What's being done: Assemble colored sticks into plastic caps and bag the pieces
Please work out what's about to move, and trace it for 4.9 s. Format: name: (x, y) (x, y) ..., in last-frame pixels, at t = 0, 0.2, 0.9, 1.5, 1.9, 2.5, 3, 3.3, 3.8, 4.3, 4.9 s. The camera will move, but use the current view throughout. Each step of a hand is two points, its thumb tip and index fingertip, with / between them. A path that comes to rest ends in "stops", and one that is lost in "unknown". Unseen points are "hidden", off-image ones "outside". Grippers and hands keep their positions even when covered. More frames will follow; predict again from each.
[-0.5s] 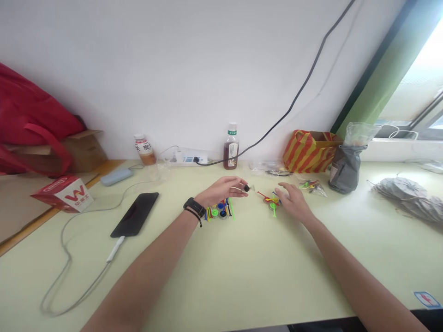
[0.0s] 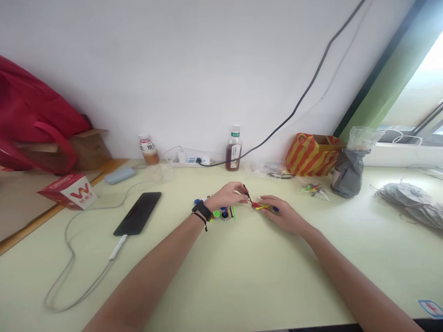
black stick-and-cap piece: (248, 196) (251, 209) hidden hidden hidden hidden hidden (257, 211) (257, 211) (257, 211) hidden
red stick-and-cap piece: (255, 206) (262, 210) (262, 214) (257, 209) stops
yellow stick-and-cap piece: (267, 207) (264, 211) (261, 217) stops
green stick-and-cap piece: (275, 213) (273, 215) (269, 222) stops
small clear plastic bag: (262, 169) (262, 169) (262, 169) (259, 170) (260, 168) (249, 178) (241, 185) (242, 190) (236, 177) (234, 174) (234, 170)
left hand: (252, 200)/(249, 196) (251, 210)/(251, 206) (267, 229)/(271, 200) (250, 189)/(235, 187) (237, 172)/(221, 174) (244, 183)/(242, 188) (239, 177)/(236, 180) (231, 168)/(227, 174) (220, 159)/(218, 167) (218, 157)/(221, 162) (219, 156)/(223, 162)
right hand: (264, 211)/(257, 204) (264, 219)/(258, 200) (266, 203)/(260, 202) (254, 186)/(250, 180) (262, 162)/(263, 159) (249, 166)/(249, 161) (240, 189)/(239, 189) (243, 181)/(246, 183) (248, 175)/(257, 170) (244, 167)/(246, 173) (245, 164)/(243, 169)

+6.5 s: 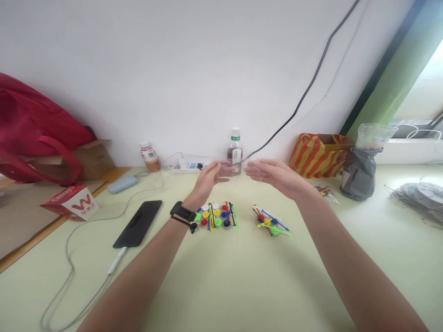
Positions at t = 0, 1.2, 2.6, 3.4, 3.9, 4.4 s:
red stick-and-cap piece: (260, 217) (260, 217) (260, 217) (260, 217) (261, 218) (267, 176)
white stick-and-cap piece: (260, 212) hidden (258, 169) (248, 180) hidden hidden
small clear plastic bag: (236, 173) (245, 187) (225, 196) (229, 194) (228, 197) (227, 198)
left hand: (223, 163)/(231, 164) (249, 205)/(259, 171) (232, 201)/(238, 179) (234, 197)/(248, 178) (232, 201)/(247, 184) (233, 200)/(247, 186)
right hand: (253, 162)/(247, 167) (252, 159)/(234, 183) (272, 165)/(270, 166) (260, 172)/(258, 172) (257, 208)/(258, 208) (278, 169)/(278, 169)

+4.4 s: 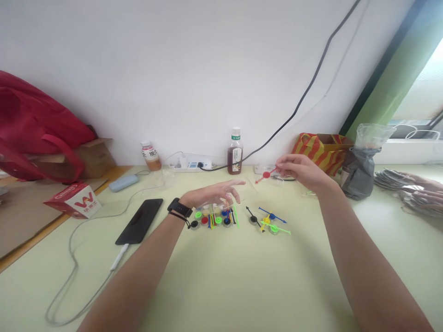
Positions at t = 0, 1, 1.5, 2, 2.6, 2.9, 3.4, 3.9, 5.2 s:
red stick-and-cap piece: (267, 174) (248, 183) (230, 197) (231, 202) (233, 192) (234, 186) (235, 187) stops
blue stick-and-cap piece: (272, 217) (272, 217) (272, 217) (272, 217) (273, 216) (275, 199) (277, 154) (271, 156) (265, 166)
yellow stick-and-cap piece: (267, 220) (267, 220) (267, 220) (267, 220) (267, 221) (269, 202) (271, 162) (267, 165) (250, 196)
small clear plastic bag: (228, 196) (229, 195) (229, 196) (229, 197) (242, 189) (247, 187) (249, 187) (248, 184) (251, 183)
left hand: (233, 198)/(247, 185) (232, 194)/(249, 182) (232, 194)/(249, 182) (231, 174)/(248, 188) (237, 184)/(239, 183) (240, 192)/(240, 188) (243, 198)/(241, 194) (244, 195)/(243, 190) (245, 193)/(244, 185)
right hand: (278, 168)/(277, 168) (263, 178)/(260, 178) (254, 192)/(250, 189) (255, 187)/(259, 183) (267, 222)/(269, 215) (272, 200)/(276, 200) (278, 154)/(277, 161) (273, 157)/(269, 163) (270, 156)/(268, 156)

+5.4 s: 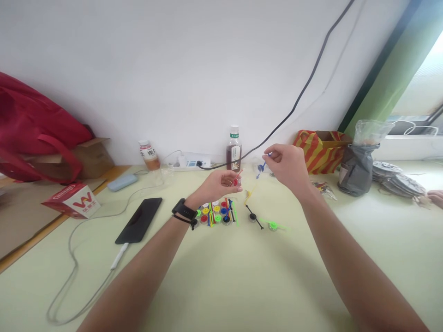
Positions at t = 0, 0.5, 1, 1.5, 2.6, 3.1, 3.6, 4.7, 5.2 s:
black stick-and-cap piece: (253, 217) (253, 217) (253, 217) (253, 217) (256, 223) (251, 180) (256, 157) (247, 169) (245, 183)
red stick-and-cap piece: (235, 182) (234, 180) (233, 177) (226, 173) (227, 174) (227, 174) (226, 175) (228, 178) (230, 178)
blue stick-and-cap piece: (260, 168) (255, 175) (249, 184) (243, 179) stops
yellow stick-and-cap piece: (248, 194) (246, 191) (246, 190) (241, 186) (240, 186) (238, 186) (237, 186) (239, 187) (242, 187)
small clear plastic bag: (248, 181) (247, 179) (246, 177) (236, 171) (237, 172) (236, 172) (236, 173) (239, 176) (240, 176)
left hand: (244, 191)/(243, 182) (244, 189)/(241, 181) (243, 186)/(240, 178) (236, 180)/(232, 175) (236, 181)/(234, 175) (235, 180)/(234, 174) (235, 182)/(233, 178) (237, 185)/(235, 178) (239, 186)/(238, 178)
right hand: (267, 157)/(265, 158) (260, 164)/(261, 166) unknown

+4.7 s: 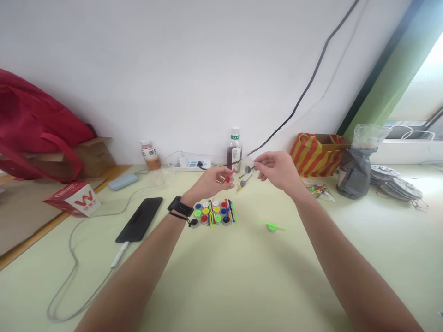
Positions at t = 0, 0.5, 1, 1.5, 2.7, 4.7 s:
black stick-and-cap piece: (248, 171) (246, 184) (233, 185) (234, 185) (245, 191) (242, 182)
blue stick-and-cap piece: (243, 184) (243, 183) (238, 180) (240, 182) (250, 188) (246, 171)
green stick-and-cap piece: (272, 227) (272, 227) (272, 227) (254, 201) (243, 181) (240, 173)
small clear plastic bag: (239, 177) (240, 177) (233, 176) (235, 176) (243, 182) (243, 168)
left hand: (237, 186)/(236, 179) (239, 187)/(238, 179) (233, 181)/(231, 178) (234, 181)/(233, 175) (242, 188)/(245, 178) (249, 193)/(247, 178)
right hand: (255, 165)/(256, 166) (250, 169)/(252, 175) (264, 214)/(263, 205) (259, 196)/(258, 195) (248, 169)/(247, 176) (253, 160)/(255, 168)

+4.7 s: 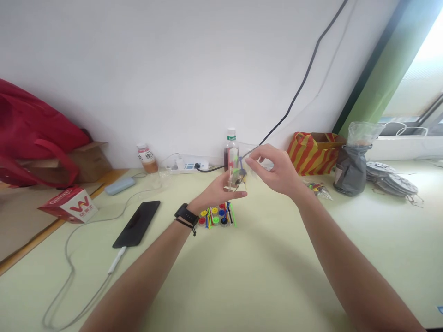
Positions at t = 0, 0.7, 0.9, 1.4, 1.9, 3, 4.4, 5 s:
black stick-and-cap piece: (239, 183) hidden hidden hidden hidden (252, 203) (241, 193) (234, 197)
red stick-and-cap piece: hidden (238, 189) (237, 190) (251, 176) (255, 172) (262, 194) (252, 183) (245, 183)
blue stick-and-cap piece: (243, 172) (250, 195) (250, 195) (249, 194) (246, 191) (254, 191) (244, 183) (235, 178)
yellow stick-and-cap piece: (241, 186) (248, 202) (248, 202) (245, 201) hidden (255, 199) (245, 190) (240, 192)
green stick-and-cap piece: (236, 174) (243, 194) (244, 195) (243, 194) (242, 189) (251, 195) (241, 186) (234, 185)
small clear plastic bag: (239, 169) (243, 188) (244, 188) (243, 188) (245, 185) (253, 191) (243, 182) (236, 181)
left hand: (246, 194)/(244, 179) (252, 212)/(250, 199) (253, 213)/(248, 203) (252, 212)/(250, 201) (247, 202)/(246, 193) (252, 195)/(253, 188) (230, 165)/(240, 167) (222, 159)/(234, 161)
right hand: (248, 161)/(251, 169) (243, 174)/(243, 177) (243, 176)/(239, 177) (258, 163)/(257, 164) (261, 161)/(263, 165) (253, 173)/(265, 181) (250, 173)/(249, 170) (245, 171)/(244, 170)

